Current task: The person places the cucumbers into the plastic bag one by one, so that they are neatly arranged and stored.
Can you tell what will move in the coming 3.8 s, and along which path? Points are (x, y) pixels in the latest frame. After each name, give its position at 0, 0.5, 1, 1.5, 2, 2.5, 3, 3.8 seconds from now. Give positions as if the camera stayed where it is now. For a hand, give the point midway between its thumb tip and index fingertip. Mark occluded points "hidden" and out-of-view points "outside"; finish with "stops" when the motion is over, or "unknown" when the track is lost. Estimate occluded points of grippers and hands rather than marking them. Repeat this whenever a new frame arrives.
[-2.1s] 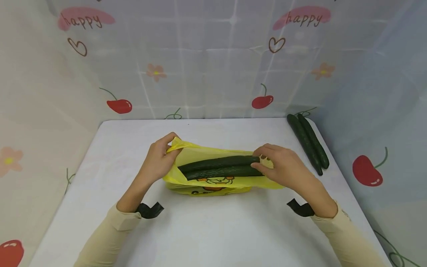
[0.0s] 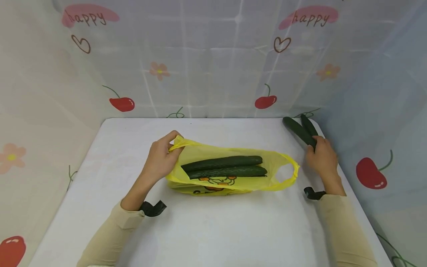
thick dark green cucumber: (306, 136) (294, 131) (271, 145) (227, 161) (218, 161) (217, 160) (217, 160) (218, 157)
right hand: (314, 141) (310, 142) (293, 154) (242, 162) (229, 158) (231, 156) (233, 156) (236, 155)

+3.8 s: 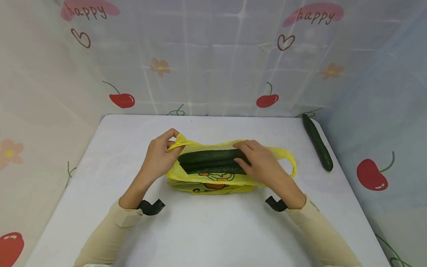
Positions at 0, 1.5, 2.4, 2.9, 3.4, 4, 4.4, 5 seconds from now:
slender dark green cucumber: (318, 142) (318, 141) (311, 134) (296, 135) (247, 155) (225, 158) (217, 164) (218, 168)
right hand: (237, 154) (322, 143) (322, 140) (310, 142) (269, 157) (241, 155) (228, 163) (229, 166)

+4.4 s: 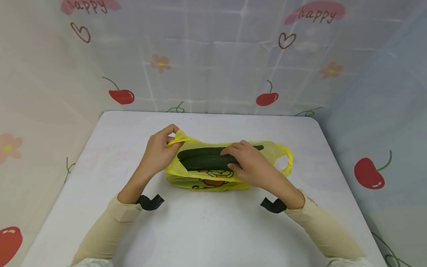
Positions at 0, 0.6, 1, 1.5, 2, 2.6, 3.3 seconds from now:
right hand: (228, 160) (229, 164) (234, 163) (237, 160) (255, 142) (259, 142) unknown

